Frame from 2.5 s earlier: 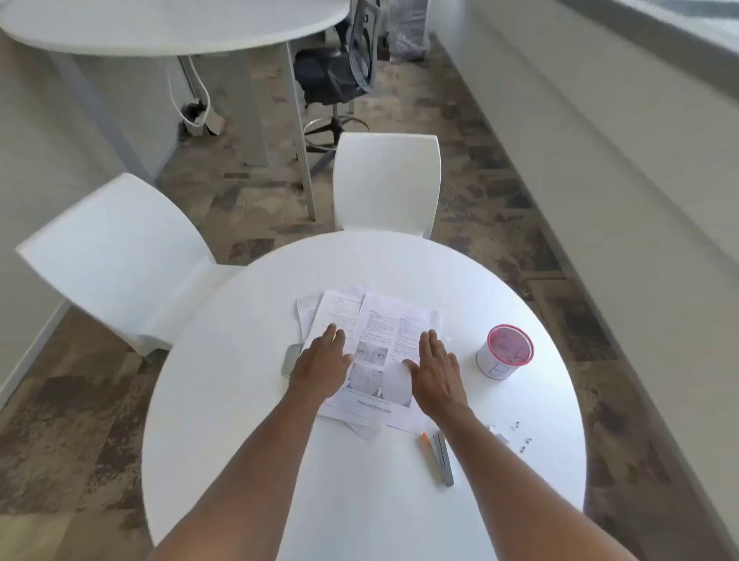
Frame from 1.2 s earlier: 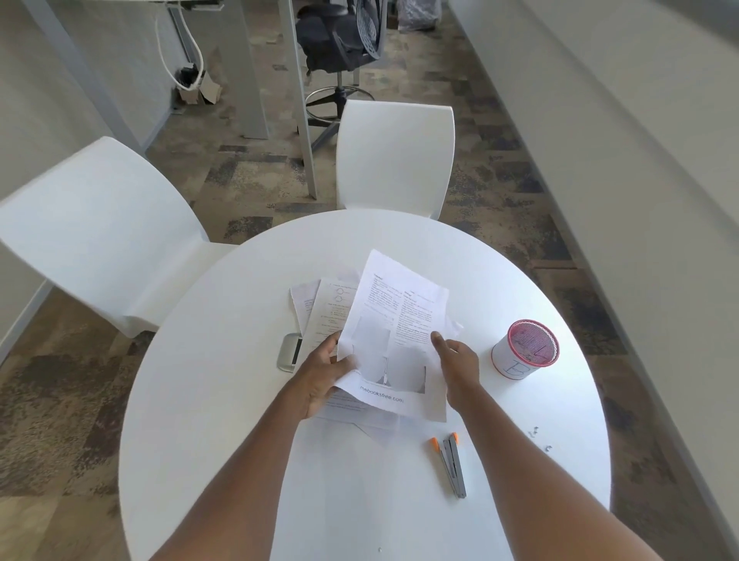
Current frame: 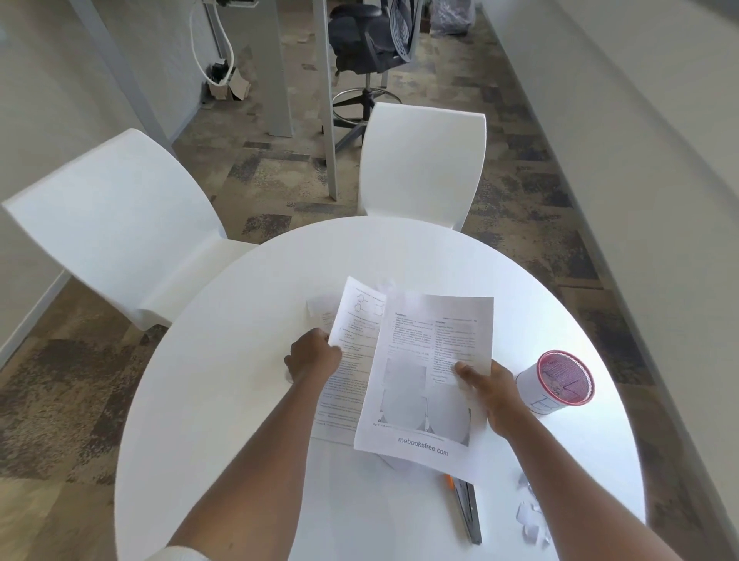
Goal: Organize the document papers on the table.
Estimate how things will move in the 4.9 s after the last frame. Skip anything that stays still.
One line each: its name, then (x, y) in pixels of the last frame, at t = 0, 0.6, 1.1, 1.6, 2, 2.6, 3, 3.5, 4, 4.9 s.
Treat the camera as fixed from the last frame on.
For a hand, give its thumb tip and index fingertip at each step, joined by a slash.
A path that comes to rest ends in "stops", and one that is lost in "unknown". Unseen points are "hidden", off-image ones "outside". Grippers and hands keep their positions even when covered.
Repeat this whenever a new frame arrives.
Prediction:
printed sheet with face photos (top of the document stack): (427, 382) (384, 386) (366, 387) (383, 373) (391, 372) (443, 341) (481, 334) (459, 355) (413, 378) (381, 374)
printed paper sheet: (466, 359) (466, 359) (466, 359) (466, 359) (466, 359) (466, 359) (394, 392) (380, 378) hidden hidden
left hand: (336, 350)/(331, 344) (350, 356)/(347, 345) (340, 360)/(343, 341) (352, 348)/(360, 331) (355, 357)/(352, 335) (336, 345)/(315, 346) (377, 349)/(350, 334) (378, 354)/(368, 354) (355, 332)/(370, 337) (358, 342)/(363, 320)
right hand: (455, 366)/(455, 360) (414, 367)/(415, 361) (409, 362)/(401, 364) (436, 347)/(400, 349) (433, 365)/(432, 355) (480, 337)/(480, 329) (512, 332)/(512, 326) (493, 350)/(491, 344) (448, 372)/(445, 363) (453, 346)/(422, 381)

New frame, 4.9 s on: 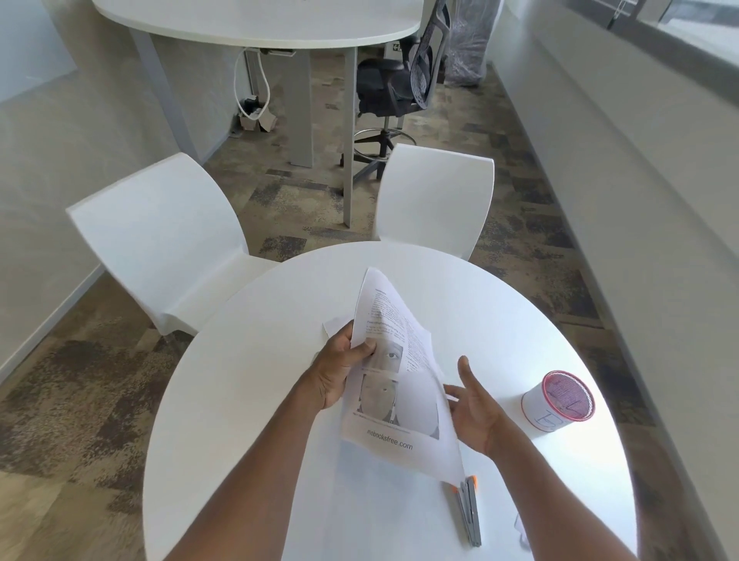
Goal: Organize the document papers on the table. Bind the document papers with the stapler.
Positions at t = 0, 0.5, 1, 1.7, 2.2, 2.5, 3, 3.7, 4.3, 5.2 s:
printed sheet with face photos (top of the document stack): (396, 376) (404, 379) (422, 368) (465, 364) (446, 373) (417, 389) (396, 356) (422, 326) (425, 305) (427, 304)
printed paper sheet: (335, 329) (335, 329) (335, 329) (381, 364) (382, 369) (354, 381) hidden hidden hidden hidden
left hand: (379, 345)/(382, 328) (374, 355)/(374, 340) (363, 344)/(369, 353) (362, 363)/(336, 358) (369, 366)/(344, 341) (369, 355)/(367, 355) (372, 342)/(373, 327) (390, 328)/(381, 318) (401, 304)/(389, 297) (400, 312)/(386, 294)
right hand: (461, 356)/(430, 389) (455, 351)/(440, 350) (450, 364)/(452, 350) (494, 361)/(491, 351) (476, 370)/(473, 359) (447, 382)/(442, 369) (423, 365)/(424, 348) (441, 341)/(450, 331) (442, 316)/(451, 308) (450, 323)/(459, 317)

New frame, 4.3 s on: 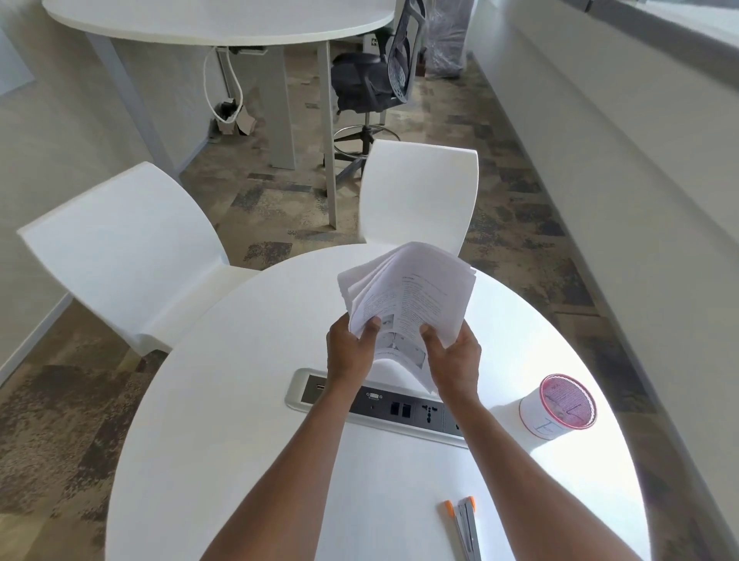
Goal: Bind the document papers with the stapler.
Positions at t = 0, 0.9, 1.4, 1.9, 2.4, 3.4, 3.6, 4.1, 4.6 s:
printed sheet with face photos (top of the document stack): (408, 315) (410, 312) (415, 307) (403, 305) (391, 297) (414, 324) (415, 317) (412, 292) (406, 313)
left hand: (381, 315)/(368, 307) (381, 323)/(365, 305) (373, 312)/(363, 302) (364, 311)/(363, 308) (362, 331)/(361, 332) (355, 311)/(348, 295) (364, 310)/(357, 301) (368, 320)/(364, 315) (360, 340)/(357, 347)
right hand: (426, 326)/(436, 315) (436, 332)/(445, 325) (447, 326)/(452, 313) (449, 323)/(461, 308) (432, 353)/(432, 343) (470, 339)/(471, 327) (471, 331)/(473, 321) (454, 326)/(454, 330) (450, 348)/(449, 353)

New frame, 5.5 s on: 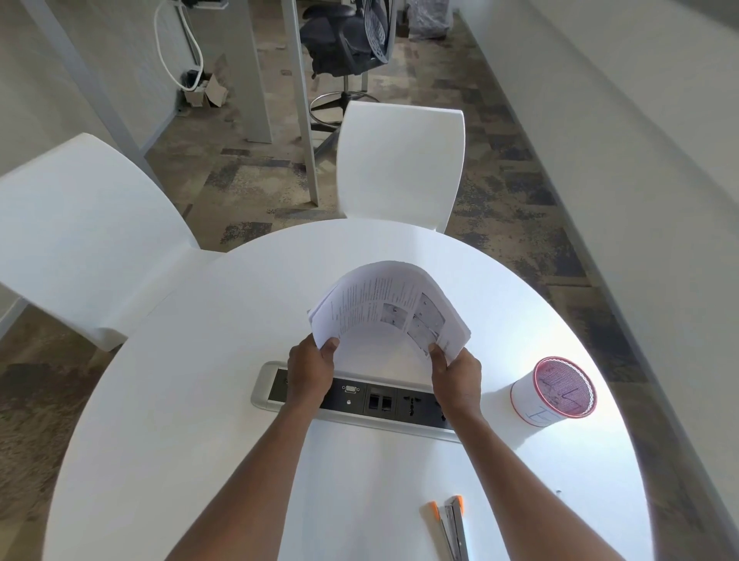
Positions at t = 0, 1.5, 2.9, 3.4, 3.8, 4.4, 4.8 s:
printed sheet with face photos (top of the document stack): (389, 298) (388, 332) (432, 369) (450, 343) (459, 358) (448, 362) (434, 393)
metal stapler with orange tips: (450, 530) (450, 530) (450, 530) (449, 526) (422, 492) (312, 396) (305, 348)
left hand: (331, 337)/(325, 341) (339, 344)/(340, 339) (353, 346)/(374, 366) outside/(440, 539) (442, 556)/(415, 527) (319, 404)/(323, 405) (298, 334)/(323, 349)
right hand: (438, 344)/(437, 353) (408, 412)/(406, 395) (467, 338)/(464, 330) (488, 327)/(485, 317) (494, 341)/(491, 330) (481, 345)/(476, 332) (465, 368)/(455, 356)

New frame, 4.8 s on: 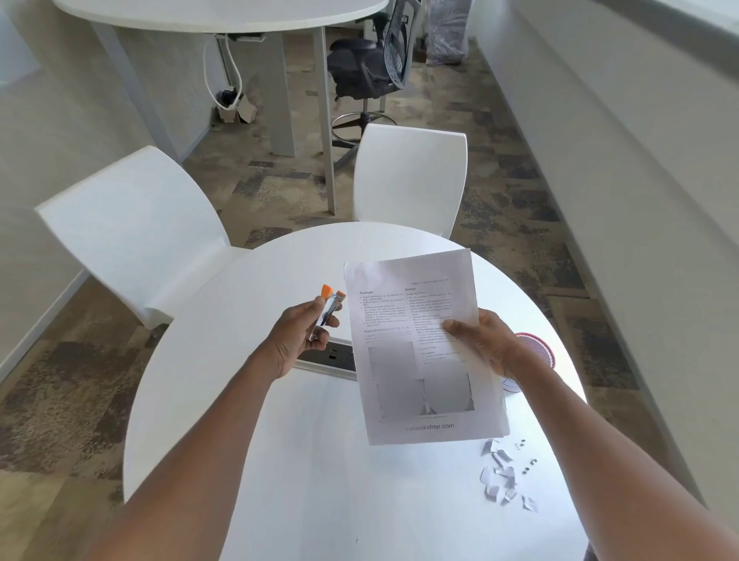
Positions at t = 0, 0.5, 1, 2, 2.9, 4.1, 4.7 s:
printed sheet with face photos (top of the document stack): (421, 347) (423, 346) (427, 341) (430, 345) (432, 347) (437, 351) (436, 353)
metal stapler with orange tips: (324, 313) (325, 308) (327, 302) (332, 294) (331, 295) (327, 341) (369, 415)
left hand: (322, 296)/(339, 310) (328, 288)/(338, 302) (339, 281)/(343, 294) (338, 286)/(341, 295) (339, 284)/(345, 294) (338, 341)/(324, 357) (382, 418)/(365, 424)
right hand: (444, 326)/(440, 322) (443, 325)/(440, 319) (443, 321)/(443, 314) (450, 322)/(445, 314) (449, 323)/(446, 315) (456, 331)/(452, 324) (456, 333)/(455, 326)

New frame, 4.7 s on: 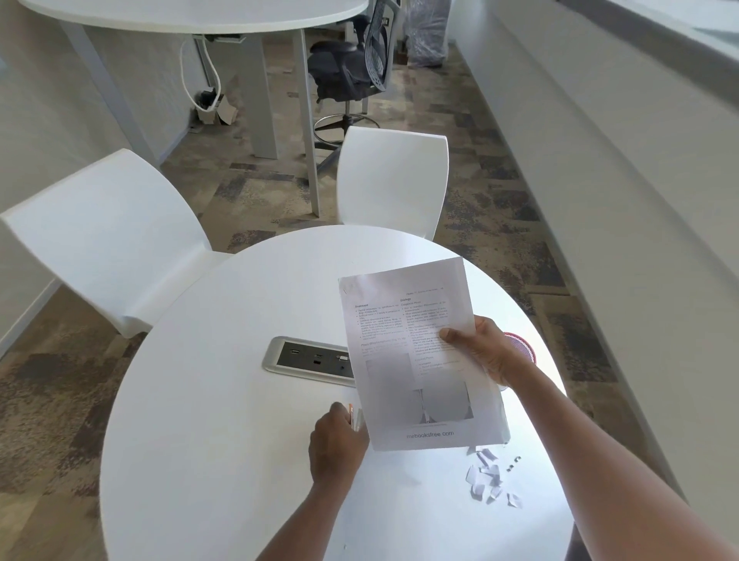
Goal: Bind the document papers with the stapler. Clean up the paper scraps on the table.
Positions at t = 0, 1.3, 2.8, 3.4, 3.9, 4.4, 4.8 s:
printed sheet with face photos (top of the document stack): (420, 355) (406, 335) (362, 329) (362, 338) (401, 323) (383, 321) (385, 320)
metal stapler with orange tips: (354, 420) (369, 449) stops
left hand: (368, 422)/(351, 429) (361, 322)/(349, 308) (331, 292)/(326, 288) (336, 301)/(324, 295) (318, 228)/(308, 209) (400, 251)/(390, 255) (392, 243)/(389, 254)
right hand: (439, 335)/(438, 328) (432, 318)/(431, 313) (407, 284)/(397, 279) (424, 256)/(423, 267) (419, 257)/(413, 270) (391, 255)/(390, 275) (389, 254)/(390, 272)

